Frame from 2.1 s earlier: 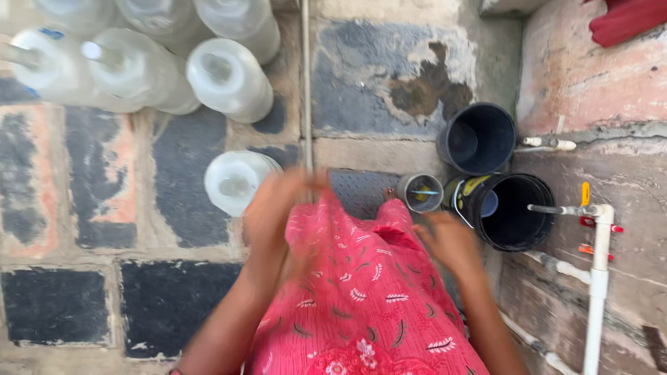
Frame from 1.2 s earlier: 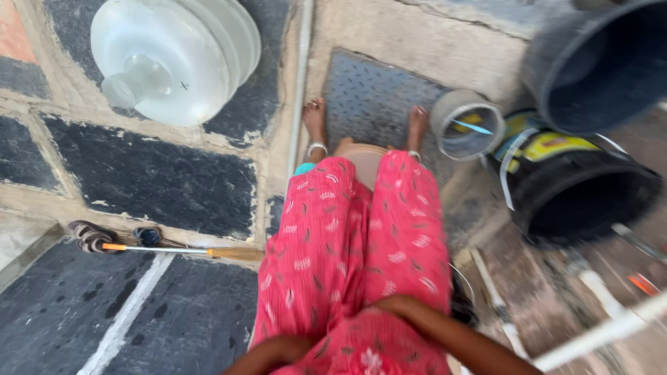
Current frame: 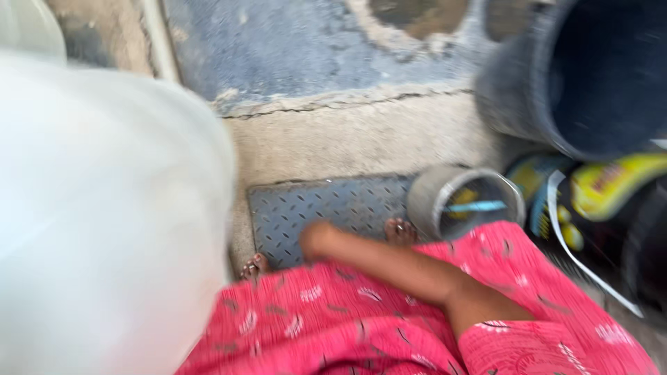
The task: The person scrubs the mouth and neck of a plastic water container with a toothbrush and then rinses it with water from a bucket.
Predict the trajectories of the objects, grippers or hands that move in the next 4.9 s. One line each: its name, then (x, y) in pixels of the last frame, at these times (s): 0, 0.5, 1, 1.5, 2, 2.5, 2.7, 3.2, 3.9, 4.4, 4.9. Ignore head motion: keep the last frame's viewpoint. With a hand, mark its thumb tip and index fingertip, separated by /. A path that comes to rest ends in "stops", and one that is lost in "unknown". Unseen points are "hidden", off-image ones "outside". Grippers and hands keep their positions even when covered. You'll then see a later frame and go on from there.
large translucent plastic water container: (104, 214) (260, 133) (251, 111) (266, 102) (274, 108) (290, 119) (297, 118) (308, 148) (283, 162) (269, 163) (298, 142)
handful of dark gravel: hidden hidden hidden hidden (415, 155) (432, 154) (432, 158) (488, 128) (475, 108) (457, 91) hidden
left hand: (199, 209)/(179, 200) (275, 122)/(235, 68) (240, 98)/(202, 58) (273, 79)/(235, 36) (290, 70)/(259, 37) (342, 69)/(324, 52) (364, 81)/(343, 52) (416, 140)/(423, 94) (415, 139)/(419, 89) (414, 135)/(409, 81) (384, 111)/(366, 71)
right hand: (310, 263)/(316, 251) (406, 145)/(403, 142) (383, 157)/(409, 140) (383, 158)/(394, 139) (419, 144)/(415, 139) (450, 144)/(445, 138) (448, 146)/(444, 136) (516, 117)/(515, 115) (524, 90)/(503, 77) (516, 85)/(465, 68) (488, 108)/(474, 114)

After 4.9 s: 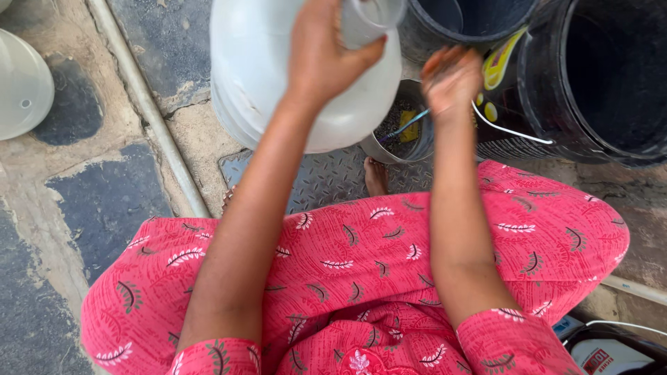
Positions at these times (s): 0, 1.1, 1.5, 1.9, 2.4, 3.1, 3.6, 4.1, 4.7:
large translucent plastic water container: (302, 68) (300, 46) (320, 53) (324, 59) (308, 57) (304, 59) (304, 62) (252, 39) (232, 67)
black bucket with yellow label: (584, 83) (584, 83) (584, 83) (584, 83) (584, 83) (584, 83) (584, 83) (584, 83) (605, 112)
handful of dark gravel: hidden hidden (400, 123) (443, 81) (475, 24) hidden hidden hidden hidden
left hand: (381, 39)/outside (335, 27)/outside (375, 52)/outside (395, 63)/(393, 7) (409, 72)/(414, 13) (409, 75)/(414, 7) (373, 67)/outside (261, 18)/outside (203, 40)/outside
right hand: (466, 51)/(454, 58) (374, 121)/(366, 126) (411, 109)/(402, 109) (461, 59)/(457, 62) outside (500, 2)/outside (485, 73)/(466, 75) (398, 91)/(407, 81) (512, 170)/(538, 159)

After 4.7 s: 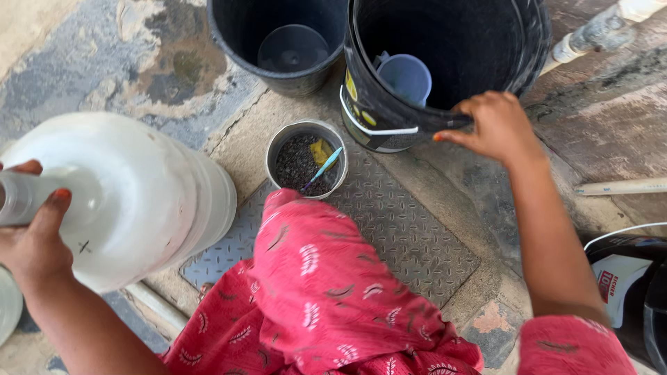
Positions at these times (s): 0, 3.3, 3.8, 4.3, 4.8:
large translucent plastic water container: (113, 200) hidden hidden (103, 191) (74, 186)
black bucket with yellow label: (443, 60) (577, 193) stops
pale blue plastic mug: (403, 80) (403, 80) (531, 201) (632, 101) (365, 86)
right hand: (428, 139)/(451, 112) (497, 164)/(489, 151) (503, 191)/(502, 187) (645, 149)/(624, 136) (401, 120)/(377, 101)

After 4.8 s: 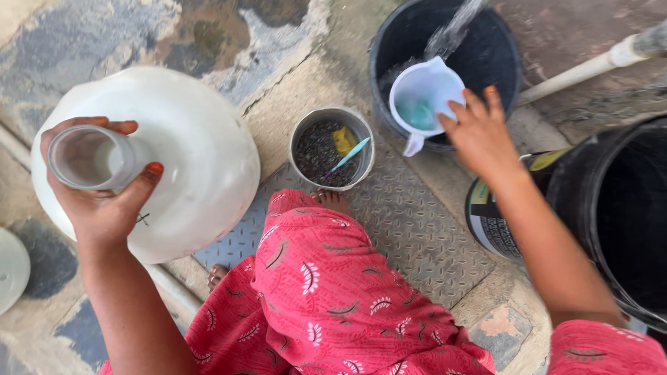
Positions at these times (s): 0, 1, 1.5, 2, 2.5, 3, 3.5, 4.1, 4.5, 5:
large translucent plastic water container: (148, 165) (122, 184) (141, 206) (155, 196) (152, 197) (153, 208) (148, 202) (143, 203) (147, 200) (161, 192)
purple and turquoise toothbrush: (346, 158) (96, 79) (116, 149) (71, 163) (24, 177) (97, 181) (106, 162) (114, 170) (99, 172) (106, 167)
pale blue plastic mug: (426, 100) (391, 213) stops
left hand: (155, 169)/(98, 134) (146, 136)/(94, 91) (176, 192)/(150, 113) (182, 170)/(151, 104) (178, 179)/(142, 121) (189, 188)/(154, 117) (187, 184)/(155, 122) (199, 161)/(140, 108) (203, 173)/(134, 102) (206, 172)/(154, 96)
right hand: (465, 139)/(443, 117) (230, 48)/(187, 48) (122, 168)/(119, 148) (41, 140)/(73, 134) outside/(30, 125) (63, 155)/(93, 148) (85, 136)/(104, 133) (100, 163)/(115, 141) (72, 163)/(107, 147) (73, 151)/(114, 144)

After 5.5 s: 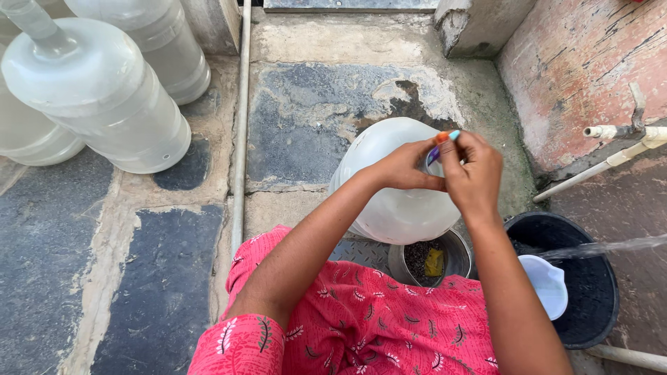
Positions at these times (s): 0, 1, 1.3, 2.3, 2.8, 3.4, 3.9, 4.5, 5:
purple and turquoise toothbrush: (437, 150) (461, 152) (441, 151) (435, 156) (440, 155) (434, 158) (442, 156) (434, 157) (448, 155)
left hand: (450, 190)/(453, 145) (436, 190)/(443, 153) (447, 179)/(455, 141) (449, 185)/(457, 139) (446, 189)/(457, 148) stops
right hand: (443, 137)/(443, 145) (483, 133)/(472, 141) (449, 135)/(449, 139) (439, 144)/(440, 145) (451, 142)/(447, 143) (441, 147)/(444, 152) (456, 143)/(454, 148) (446, 147)/(444, 147) (467, 143)/(460, 145)

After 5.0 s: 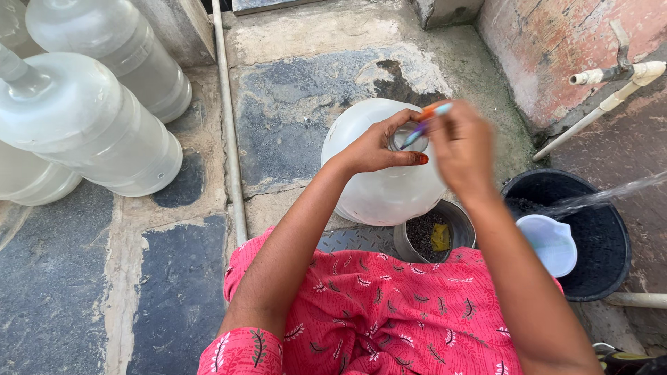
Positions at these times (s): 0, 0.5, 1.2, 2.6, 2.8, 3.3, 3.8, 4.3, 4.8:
purple and turquoise toothbrush: (419, 129) (439, 123) (418, 130) (412, 138) (443, 130) (415, 138) (407, 142) (424, 137) (443, 140)
left hand: (423, 163)/(425, 119) (423, 165)/(426, 128) (422, 166)/(427, 120) (421, 167)/(429, 127) (424, 169)/(429, 131) (422, 166)/(429, 126) (420, 166)/(427, 118) (423, 169)/(429, 130) (425, 171)/(431, 133)
right hand: (435, 113)/(429, 116) (461, 103)/(452, 107) (431, 119)/(425, 120) (416, 122)/(414, 128) (460, 112)/(451, 124) (419, 120)/(422, 126) (408, 126)/(408, 128) (435, 121)/(430, 126) (456, 126)/(451, 130)

